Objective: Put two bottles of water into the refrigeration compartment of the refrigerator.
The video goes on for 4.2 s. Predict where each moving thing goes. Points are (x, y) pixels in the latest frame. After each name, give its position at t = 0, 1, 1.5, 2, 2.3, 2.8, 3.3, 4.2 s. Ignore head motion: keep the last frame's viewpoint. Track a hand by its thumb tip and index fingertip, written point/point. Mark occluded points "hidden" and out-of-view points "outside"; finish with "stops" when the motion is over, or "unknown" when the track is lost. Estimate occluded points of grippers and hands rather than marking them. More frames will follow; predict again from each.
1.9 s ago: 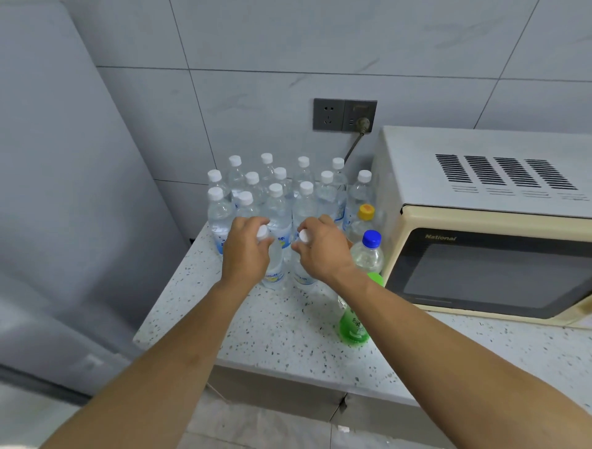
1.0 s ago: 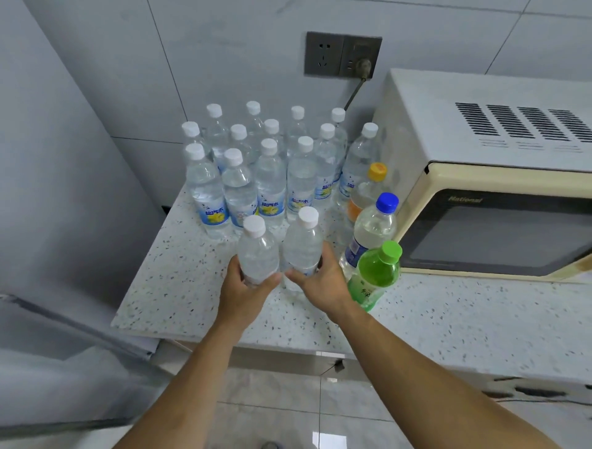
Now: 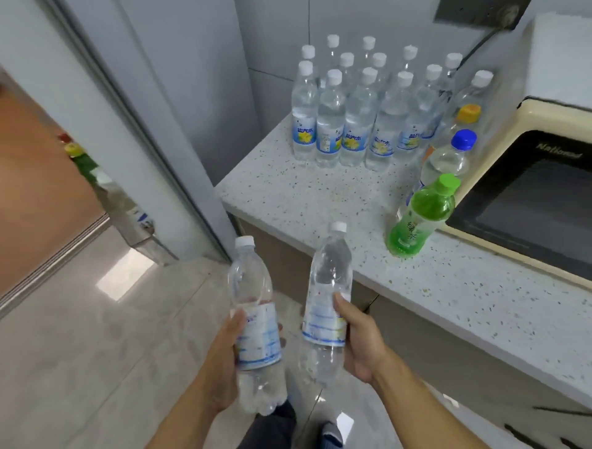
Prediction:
clear water bottle with white cap: (255, 326) outside outside outside outside outside outside outside
clear water bottle with white cap: (327, 304) outside outside outside outside outside outside outside
left hand: (243, 317)/(270, 319) outside outside outside outside outside/(8, 59) outside outside
right hand: (323, 300)/(308, 305) outside outside outside outside outside/(25, 65) outside outside

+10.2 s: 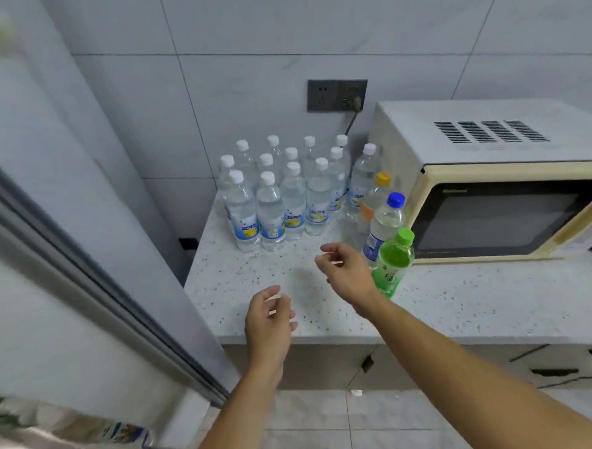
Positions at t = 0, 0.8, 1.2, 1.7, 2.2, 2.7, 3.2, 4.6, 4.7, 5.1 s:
clear water bottle with white cap: (242, 213) (240, 207) (247, 221) (271, 261) (258, 275) (273, 366) outside outside outside outside
clear water bottle with white cap: (270, 213) (278, 219) (284, 222) (320, 248) (316, 254) (315, 308) outside outside outside outside
left hand: (283, 295)/(281, 285) (260, 198)/(234, 181) (253, 194)/(247, 186) (285, 231)/(268, 214) (294, 268)/(264, 261) (298, 355)/(270, 348) outside outside outside outside
right hand: (316, 255)/(319, 249) (275, 193)/(283, 188) (287, 203)/(293, 199) (309, 223)/(317, 219) (306, 271)/(321, 244) (315, 331)/(309, 315) outside outside outside outside

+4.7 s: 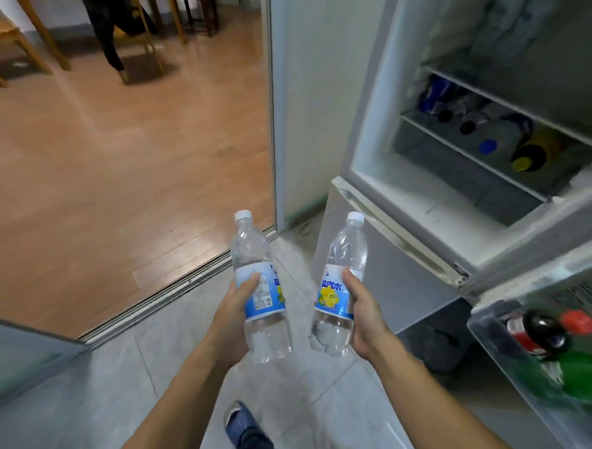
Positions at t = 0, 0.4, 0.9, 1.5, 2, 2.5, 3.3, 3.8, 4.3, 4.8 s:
clear water bottle with white cap: (260, 288) (299, 194) (412, 100) (520, 34) (553, 40) (549, 44) (549, 48) (559, 23) hidden hidden
clear water bottle with white cap: (339, 285) (361, 225) (478, 136) (573, 46) (586, 45) (583, 54) (582, 49) (590, 34) hidden hidden
left hand: (258, 276)/(270, 275) (299, 183)/(314, 195) (420, 89)/(423, 90) (544, 16)/(531, 2) (572, 31)/(566, 15) (542, 63)/(539, 45) (543, 62)/(523, 57) (559, 42)/(542, 59) (498, 217)/(459, 224) (354, 343)/(350, 337)
right hand: (339, 274)/(324, 279) (366, 212)/(357, 220) (473, 129)/(477, 134) (577, 21)/outside (579, 30)/outside (551, 62)/(590, 61) (561, 68)/(586, 63) (577, 63)/(566, 70) (499, 269)/(470, 285) outside

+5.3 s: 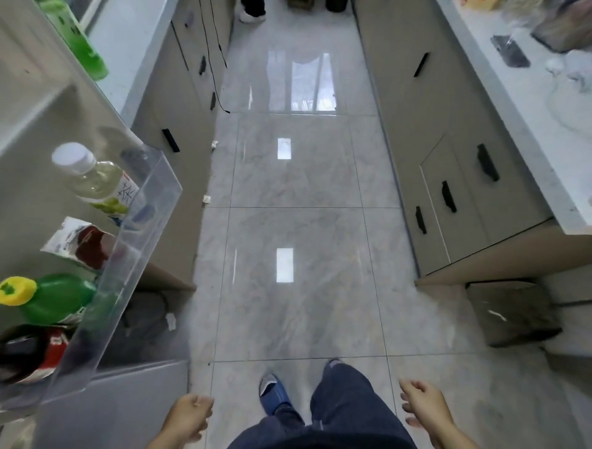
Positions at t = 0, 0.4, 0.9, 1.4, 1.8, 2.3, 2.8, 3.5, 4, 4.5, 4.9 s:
clear water bottle with white cap: hidden hidden hidden outside outside outside outside outside (3, 93) (12, 120) (35, 134)
clear water bottle with white cap: hidden hidden hidden outside outside outside outside outside (20, 82) (31, 96) (64, 105)
left hand: (211, 405)/(208, 415) (244, 287)/(246, 293) (241, 259)/(244, 262) (215, 199)/(221, 199) (193, 173)/(198, 174) (137, 123)/(144, 120) outside outside outside (12, 52)/outside (41, 82)/(7, 87)
right hand: (399, 383)/(400, 393) (401, 321)/(403, 331) (354, 168)/(357, 172) (297, 121)/(303, 127) (265, 108)/(273, 112) (147, 83)/(152, 85) outside outside outside (23, 50)/(5, 46) (52, 70)/(42, 70)

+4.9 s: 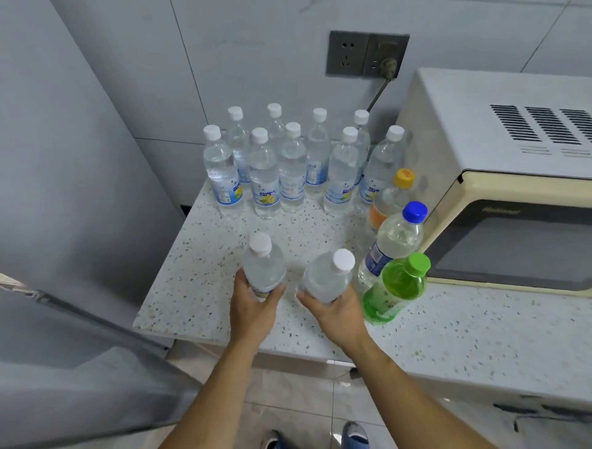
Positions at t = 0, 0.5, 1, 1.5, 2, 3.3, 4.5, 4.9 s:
clear water bottle with white cap: (264, 268) (266, 334) outside outside outside outside outside outside
clear water bottle with white cap: (326, 278) (329, 331) outside outside outside outside outside outside
left hand: (285, 283)/(258, 262) (279, 366)/(271, 342) outside outside unknown
right hand: (298, 294)/(318, 274) (318, 363)/(316, 337) outside outside outside outside outside outside

